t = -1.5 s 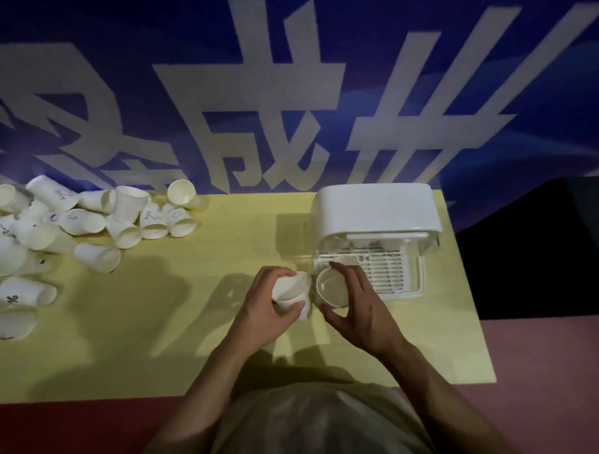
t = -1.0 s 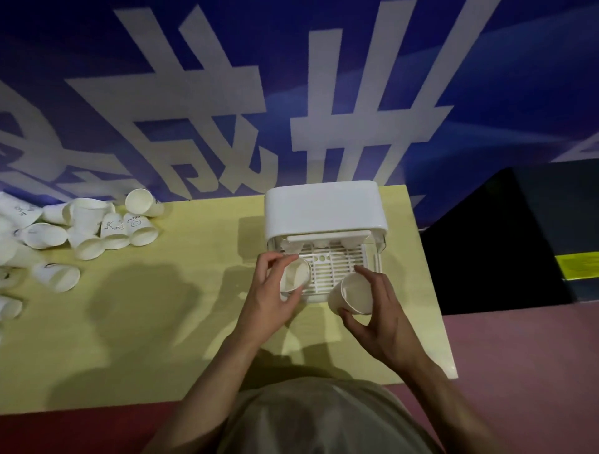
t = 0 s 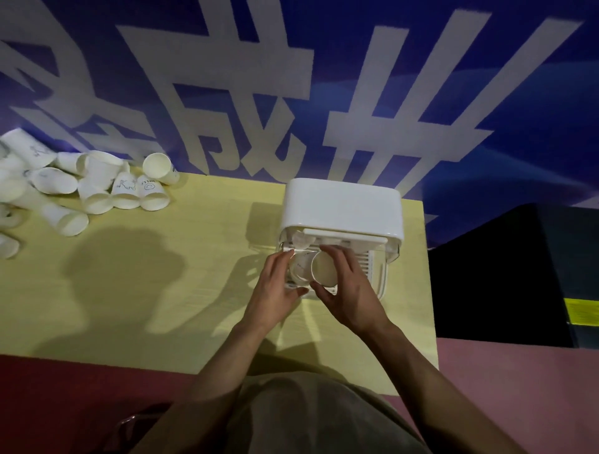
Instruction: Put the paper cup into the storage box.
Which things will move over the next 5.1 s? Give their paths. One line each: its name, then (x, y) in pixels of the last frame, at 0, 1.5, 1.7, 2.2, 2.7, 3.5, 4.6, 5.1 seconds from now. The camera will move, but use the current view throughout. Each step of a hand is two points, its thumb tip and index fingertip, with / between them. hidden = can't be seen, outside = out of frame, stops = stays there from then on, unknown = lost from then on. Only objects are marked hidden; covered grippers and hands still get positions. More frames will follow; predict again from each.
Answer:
white paper cup: (300, 268) (213, 261) hidden hidden hidden hidden hidden hidden
white paper cup: (323, 268) (309, 267) (309, 267) (309, 267) (309, 267) (309, 267) (309, 267) hidden
white paper cup: (7, 216) (7, 216) (7, 216) (7, 216) outside (38, 275) (281, 262) (307, 271)
paper cup with blue logo: (64, 219) (64, 219) (64, 219) (64, 219) (58, 233) (59, 246) (334, 288) (361, 293)
left hand: (307, 292)/(292, 253) (2, 269)/outside outside outside outside (37, 281)/(29, 259) (286, 286)/(275, 239) (308, 288)/(311, 253)
right hand: (314, 283)/(322, 247) (87, 258)/(101, 229) (39, 245)/(56, 215) (37, 233)/(66, 212) (49, 249)/(65, 226) (48, 259)/(61, 228) (330, 308)/(354, 272) (358, 312)/(380, 278)

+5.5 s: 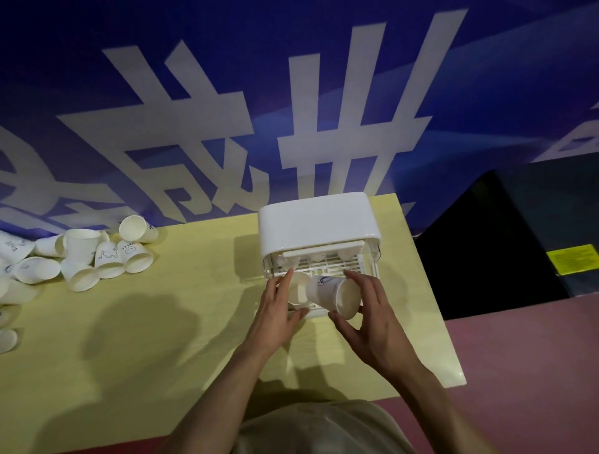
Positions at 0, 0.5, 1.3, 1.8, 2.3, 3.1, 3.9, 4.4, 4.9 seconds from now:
paper cup with blue logo: (334, 294) (307, 292) (300, 284) (287, 276) stops
plain white paper cup: outside outside outside outside outside outside outside outside (148, 330)
paper cup with percent sign: (7, 340) (7, 340) (7, 340) (7, 340) (7, 340) (7, 340) outside (40, 342) (214, 323)
left hand: (308, 310)/(292, 268) (297, 312)/(277, 275) (292, 314)/(282, 277) (276, 309)/(266, 270) (113, 356)/(105, 325) outside outside outside (158, 348)/(142, 308)
right hand: (332, 311)/(347, 272) (297, 311)/(306, 270) (296, 306)/(310, 267) (294, 304)/(312, 266) (153, 335)/(163, 298) outside outside (16, 363)/(15, 323) (185, 351)/(202, 303)

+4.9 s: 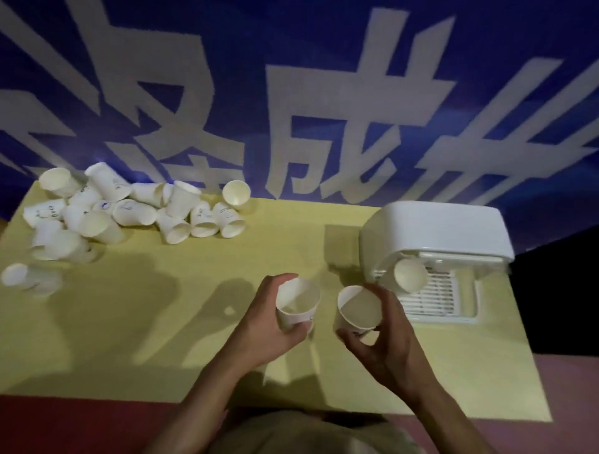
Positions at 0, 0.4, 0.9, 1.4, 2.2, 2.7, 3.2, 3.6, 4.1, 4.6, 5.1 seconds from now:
plain white paper cup: (297, 301) (494, 324) (478, 298) (450, 289) (447, 287) (450, 288) hidden hidden hidden hidden hidden
paper cup with percent sign: (358, 310) (523, 336) (527, 320) (515, 310) (504, 304) (477, 297) (440, 286) stops
white printed paper cup: (31, 278) (31, 278) (31, 278) (31, 278) (31, 278) (31, 278) (31, 278) (31, 278) (31, 278) (38, 279) (45, 282)
left hand: (309, 323)/(295, 278) (483, 343)/(463, 296) (467, 317)/(458, 279) (444, 310)/(432, 274) (447, 312)/(432, 272) (451, 321)/(434, 285) (437, 338)/(427, 301) (409, 346)/(395, 308) (255, 325)/(236, 293) (38, 287)/outside (22, 276)/(8, 278)
right hand: (340, 332)/(364, 287) (515, 353)/(535, 314) (522, 338)/(536, 301) (511, 328)/(519, 289) (500, 321)/(511, 286) (469, 314)/(480, 281) (430, 306)/(442, 275) (445, 315)/(458, 282) (318, 311)/(328, 276) (179, 284)/(193, 251) (103, 260)/(111, 230)

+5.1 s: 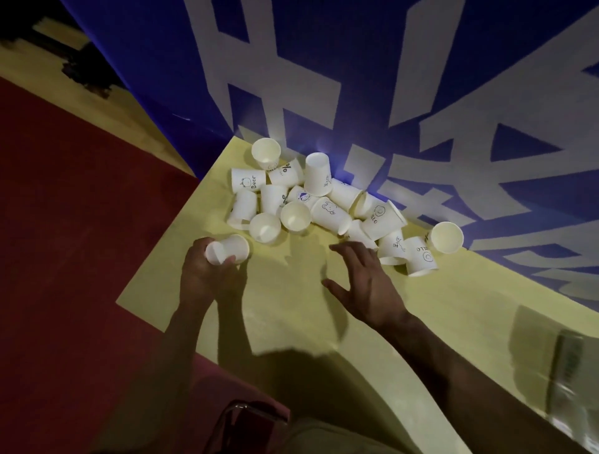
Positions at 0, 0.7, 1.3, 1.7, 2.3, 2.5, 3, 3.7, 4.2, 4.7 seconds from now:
white printed paper cup: (227, 250) (232, 284) (271, 287) (411, 352) outside outside outside outside outside outside
white printed paper cup: (265, 228) (264, 233) (346, 289) (512, 400) outside outside outside outside outside outside
left hand: (236, 257)/(217, 247) (246, 292)/(213, 268) (287, 308)/(266, 266) (440, 390)/(429, 337) outside outside outside outside outside outside
right hand: (325, 283)/(335, 249) (271, 249)/(263, 215) (341, 307)/(349, 269) (500, 420)/(525, 377) outside outside outside outside outside outside

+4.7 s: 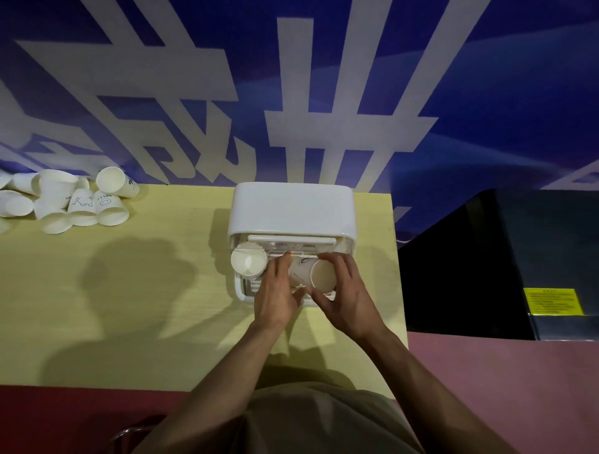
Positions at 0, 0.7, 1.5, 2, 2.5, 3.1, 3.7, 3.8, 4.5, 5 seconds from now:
white printed paper cup: (314, 274) (293, 272) stops
HELLO smiley paper cup: (110, 209) (110, 209) (110, 209) (110, 209) (111, 206) (106, 219) (101, 223) (100, 223) (138, 262) (307, 296)
paper cup with small drawing: (52, 217) (52, 217) (52, 217) (52, 217) (52, 217) (53, 215) (39, 236) (34, 235) (94, 262) (250, 298)
left hand: (305, 293)/(288, 254) (268, 309)/(259, 275) (100, 301)/(82, 272) outside (1, 240)/outside (53, 232)/(50, 208) (33, 241)/(21, 217) (26, 240)/(15, 217) (77, 279)/(71, 235) (252, 317)/(238, 272)
right hand: (309, 286)/(321, 257) (285, 288)/(291, 258) (115, 288)/(131, 253) (67, 237)/(98, 213) (90, 218)/(124, 208) (90, 231)/(118, 214) (85, 235)/(114, 216) (84, 236)/(113, 216) (125, 284)/(152, 253) (301, 320)/(330, 285)

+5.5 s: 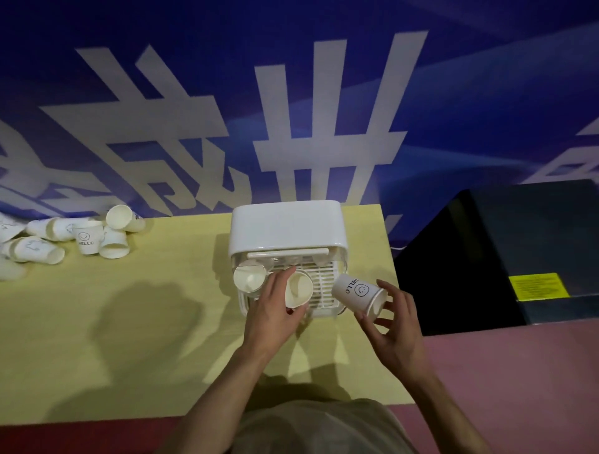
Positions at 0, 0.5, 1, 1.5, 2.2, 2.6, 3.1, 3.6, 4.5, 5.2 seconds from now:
HELLO smiley paper cup: (359, 296) (355, 290) (318, 286) (297, 285) (286, 290) stops
white paper cup: outside outside outside outside outside outside outside (1, 267) outside (42, 285)
paper cup with animal drawing: (39, 251) (39, 251) (39, 251) (39, 251) (39, 251) (39, 251) (39, 251) (39, 251) (45, 253) (78, 273)
left hand: (308, 304)/(295, 268) (311, 299)/(291, 267) (301, 305)/(285, 270) (279, 320)/(261, 288) (216, 333)/(200, 301) (98, 321)/(82, 294) outside outside outside (21, 295)/(10, 261)
right hand: (359, 315)/(378, 283) (356, 307)/(372, 274) (321, 303)/(334, 267) (289, 302)/(295, 268) (260, 308)/(271, 279) (125, 300)/(141, 272) (13, 279)/(29, 252) (12, 265)/(25, 239) (34, 266)/(39, 245) (48, 289)/(74, 251)

